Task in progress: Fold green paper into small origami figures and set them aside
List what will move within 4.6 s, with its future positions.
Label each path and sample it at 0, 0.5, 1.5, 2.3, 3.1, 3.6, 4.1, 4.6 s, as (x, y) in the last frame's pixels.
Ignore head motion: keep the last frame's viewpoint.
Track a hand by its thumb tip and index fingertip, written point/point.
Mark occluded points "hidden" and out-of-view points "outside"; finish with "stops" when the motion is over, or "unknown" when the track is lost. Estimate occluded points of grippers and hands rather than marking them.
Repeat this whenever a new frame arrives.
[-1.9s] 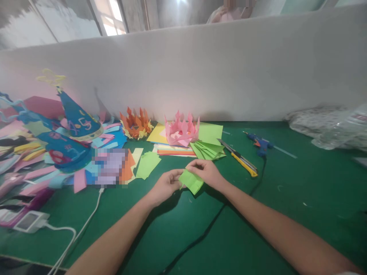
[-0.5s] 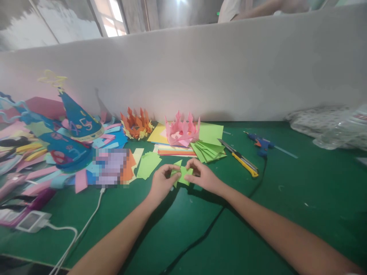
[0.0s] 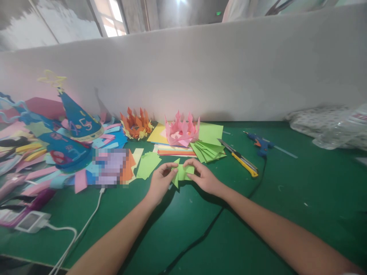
small folded green paper: (183, 173) (186, 177) (190, 184) (185, 176) (185, 178) (186, 178) (186, 178) (184, 176)
left hand: (179, 169)/(177, 166) (183, 174)/(175, 165) (185, 178)/(188, 176) (179, 173)/(180, 168) (180, 174)/(183, 172) (181, 174)/(185, 172) (181, 175)/(184, 175) (179, 172)/(180, 172)
right hand: (189, 174)/(184, 167) (187, 167)/(186, 167) (186, 169)/(187, 172) (187, 181)/(185, 172) (185, 172)/(185, 173) stops

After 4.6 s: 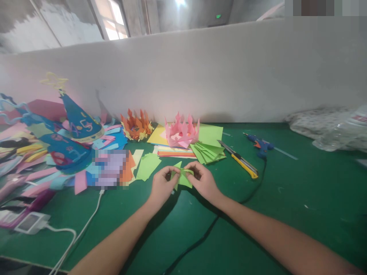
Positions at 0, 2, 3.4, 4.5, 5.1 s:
small folded green paper: (184, 177) (184, 178) (176, 171) stops
left hand: (179, 174)/(180, 173) (183, 176)/(174, 174) (176, 167)/(165, 165) (177, 166)/(174, 167) (177, 168)/(178, 171)
right hand: (186, 172)/(186, 171) (186, 171)/(189, 169) (184, 175)/(191, 165) (185, 175)/(181, 177) (183, 176)/(181, 173)

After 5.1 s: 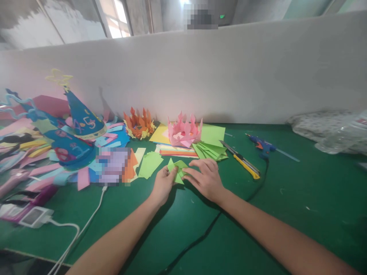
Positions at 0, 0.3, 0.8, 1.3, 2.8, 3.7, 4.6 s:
left hand: (180, 166)/(180, 169) (184, 169)/(182, 169) (183, 169)/(182, 170) (184, 170)/(183, 171) (185, 173)/(179, 167) (185, 171)/(184, 169) (183, 170)/(177, 166)
right hand: (186, 175)/(184, 172) (188, 173)/(186, 173) (186, 176)/(183, 177) (185, 178)/(184, 180) (188, 170)/(187, 172) (186, 172)/(192, 178) (188, 171)/(189, 171)

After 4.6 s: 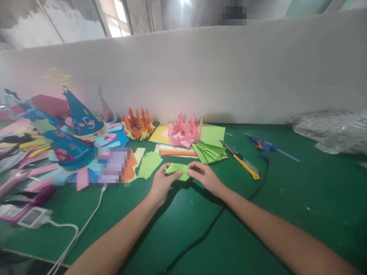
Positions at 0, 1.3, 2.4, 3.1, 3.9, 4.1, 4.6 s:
small folded green paper: (179, 171) (182, 181) (182, 180) (185, 176) stops
left hand: (183, 171)/(176, 167) (184, 172)/(183, 175) (183, 170)/(183, 172) (184, 170)/(182, 170) (183, 169)/(181, 172) (181, 168)/(180, 170) (182, 170)/(181, 168)

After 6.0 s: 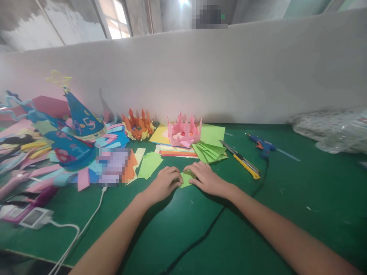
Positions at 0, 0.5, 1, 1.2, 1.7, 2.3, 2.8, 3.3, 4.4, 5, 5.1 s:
left hand: (182, 182)/(183, 184) (175, 181)/(190, 182) (185, 182)/(195, 179) (185, 181)/(195, 180) (186, 183)/(194, 181) (174, 179)/(178, 185) (187, 193)/(185, 189) (187, 188)/(182, 190) (183, 187)/(182, 193) (184, 188)/(185, 192) (185, 187)/(185, 191)
right hand: (189, 179)/(185, 173) (202, 172)/(196, 170) (194, 172)/(194, 167) (199, 171)/(196, 168) (195, 171)/(196, 172) (193, 175)/(185, 176) (192, 187)/(188, 184) (191, 185)/(189, 185) (193, 188)/(191, 189) (192, 183)/(192, 188) (192, 182)/(192, 186)

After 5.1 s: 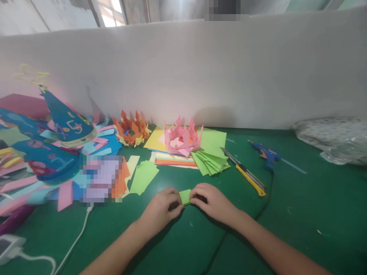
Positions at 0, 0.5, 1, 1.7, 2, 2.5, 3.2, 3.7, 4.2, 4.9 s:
left hand: (182, 205)/(182, 210) (182, 200)/(180, 205) (180, 199)/(179, 201) (181, 201)/(184, 208) (183, 206)/(188, 207) (181, 207)/(190, 211) (183, 201)/(183, 202) (183, 198)/(184, 203) (179, 198)/(179, 203) (176, 198)/(176, 202)
right hand: (190, 199)/(191, 203) (192, 198)/(193, 201) (193, 198)/(195, 202) (197, 196)/(199, 201) (199, 196)/(197, 196) (191, 195)/(187, 186) (193, 196)/(188, 195) (191, 198)/(189, 201) stops

